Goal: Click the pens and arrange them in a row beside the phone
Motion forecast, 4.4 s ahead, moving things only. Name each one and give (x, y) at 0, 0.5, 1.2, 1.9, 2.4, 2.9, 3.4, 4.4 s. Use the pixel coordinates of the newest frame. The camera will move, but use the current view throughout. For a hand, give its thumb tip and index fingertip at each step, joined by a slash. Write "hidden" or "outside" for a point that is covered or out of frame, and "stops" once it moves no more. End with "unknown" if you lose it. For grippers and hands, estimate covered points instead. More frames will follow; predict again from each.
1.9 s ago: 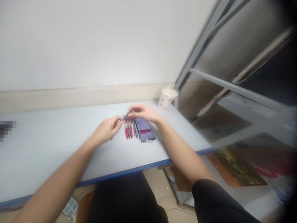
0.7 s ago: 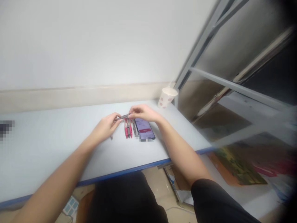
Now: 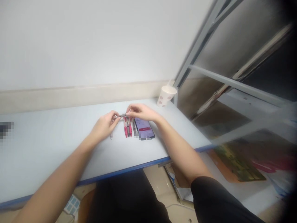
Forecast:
gray and black click pen: (123, 115) (123, 116) (123, 116) (123, 116) (123, 117) (123, 116) (122, 117) (116, 114)
left hand: (120, 118)/(119, 119) (120, 119)/(119, 118) (121, 119)/(120, 119) (121, 119)/(120, 119) (122, 120)/(122, 118) (121, 119)/(123, 119) (121, 119)/(122, 122) (110, 106)/(106, 108)
right hand: (126, 115)/(129, 116) (125, 113)/(130, 118) (126, 116)/(127, 118) (127, 117)/(126, 118) (125, 114)/(131, 121) (126, 116)/(129, 117) (122, 117)/(128, 120) (120, 118)/(125, 120)

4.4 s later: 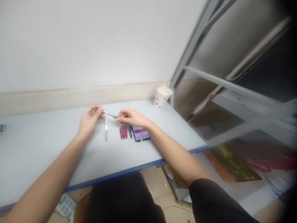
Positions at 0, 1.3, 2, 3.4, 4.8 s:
gray and black click pen: (111, 115) (123, 114) (120, 121) (118, 123) (117, 119)
left hand: (105, 108)/(101, 109) (117, 120)/(116, 122) (115, 120)/(114, 125) (109, 125)/(109, 119) (110, 123)/(112, 115)
right hand: (115, 120)/(120, 121) (122, 113)/(122, 106) (119, 115)/(119, 108) (117, 113)/(121, 108) (116, 112)/(119, 107)

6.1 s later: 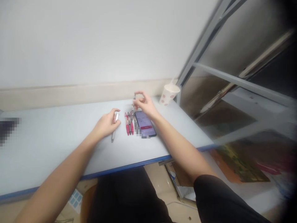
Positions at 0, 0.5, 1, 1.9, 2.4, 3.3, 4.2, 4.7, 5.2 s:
gray and black click pen: (133, 107) (134, 106) (126, 119) (124, 124) (124, 128) stops
white click pen: (115, 126) (115, 127) (113, 126) (113, 127) (115, 128) (123, 113) (122, 114) (127, 108) (130, 106)
left hand: (117, 122)/(120, 113) (118, 122)/(120, 113) (116, 119)/(118, 112) (117, 121)/(119, 115) (118, 120)/(118, 114) (117, 110)/(116, 119) (116, 110)/(113, 118) (121, 116)/(120, 121) (125, 117)/(123, 120)
right hand: (133, 101)/(135, 95) (134, 100)/(137, 94) (125, 110)/(126, 104) (123, 115)/(121, 109) (122, 120)/(120, 118) (124, 114)/(126, 114) (127, 111)/(132, 113) (131, 103)/(132, 104) (136, 94)/(138, 95)

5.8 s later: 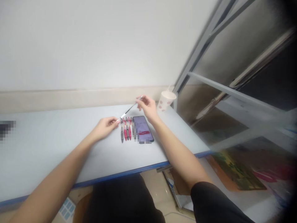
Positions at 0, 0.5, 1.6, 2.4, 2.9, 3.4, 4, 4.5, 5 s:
white click pen: (127, 111) (127, 115) (127, 111) (126, 111) (126, 111) (124, 111) (117, 114) (118, 116) (116, 115)
left hand: (122, 121)/(119, 125) (122, 121)/(120, 125) (121, 119)/(119, 123) (120, 118)/(118, 123) (120, 118)/(118, 122) (119, 117)/(119, 122) (116, 116)/(115, 117) (116, 116)/(114, 119) (115, 115)/(112, 114)
right hand: (135, 100)/(137, 100) (138, 99)/(140, 100) (138, 100)/(140, 101) (138, 99)/(140, 101) (137, 99)/(140, 101) (128, 108)/(130, 107) (126, 108)/(132, 117) (125, 109)/(133, 120) (122, 114)/(125, 119)

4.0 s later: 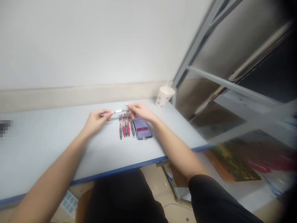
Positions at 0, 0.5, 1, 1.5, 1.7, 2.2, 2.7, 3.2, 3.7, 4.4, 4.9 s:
white click pen: (116, 111) (117, 113) (114, 113) (114, 113) (114, 112) (113, 114) (111, 115) (113, 120) (113, 123) (114, 126) (113, 127)
left hand: (115, 113)/(114, 114) (115, 113)/(113, 116) (113, 113)/(111, 112) (112, 112)/(110, 112) (112, 113)/(109, 112) (111, 111)/(107, 109) (113, 112)/(107, 104) (115, 115)/(111, 107) (115, 115)/(111, 109) (117, 116)/(113, 111) (118, 116)/(113, 113)
right hand: (125, 105)/(131, 114) (123, 106)/(132, 117) (121, 111)/(124, 117) (122, 112)/(126, 116) (121, 114)/(124, 114) (118, 120)/(123, 123) (112, 121)/(120, 123) (126, 121)/(123, 111) (130, 137)/(120, 116) (136, 122)/(129, 104) (134, 129)/(126, 107)

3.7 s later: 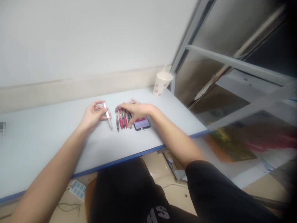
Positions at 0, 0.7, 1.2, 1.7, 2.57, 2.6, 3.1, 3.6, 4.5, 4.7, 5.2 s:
white click pen: (108, 116) (109, 119) (108, 120) (111, 121) (109, 121) (109, 122) (110, 122) stops
red and black click pen: (123, 118) (123, 118) (123, 118) (123, 118) (123, 118) (123, 118) (123, 118) (123, 118) (123, 118) (123, 118) (118, 122)
dark gray click pen: (129, 118) (129, 118) (129, 118) (129, 118) (129, 118) (129, 118) (129, 118) (129, 118) (129, 118) (129, 118) (126, 125)
left hand: (108, 108)/(105, 102) (111, 109)/(107, 104) (112, 109)/(108, 106) (112, 109)/(108, 108) (109, 109)/(107, 109) (109, 109)/(107, 109) (108, 109)/(107, 109) (109, 109)/(108, 109) (110, 111)/(108, 109) (112, 111)/(109, 107) (113, 115)/(113, 111)
right hand: (127, 129)/(115, 108) (131, 114)/(123, 95) (131, 121)/(121, 99) (128, 129)/(116, 108) (125, 129)/(114, 110) (125, 128)/(114, 109) (125, 123)/(116, 105) (125, 120)/(119, 104) (123, 122)/(119, 109) (124, 126)/(118, 110) (115, 118)/(111, 114)

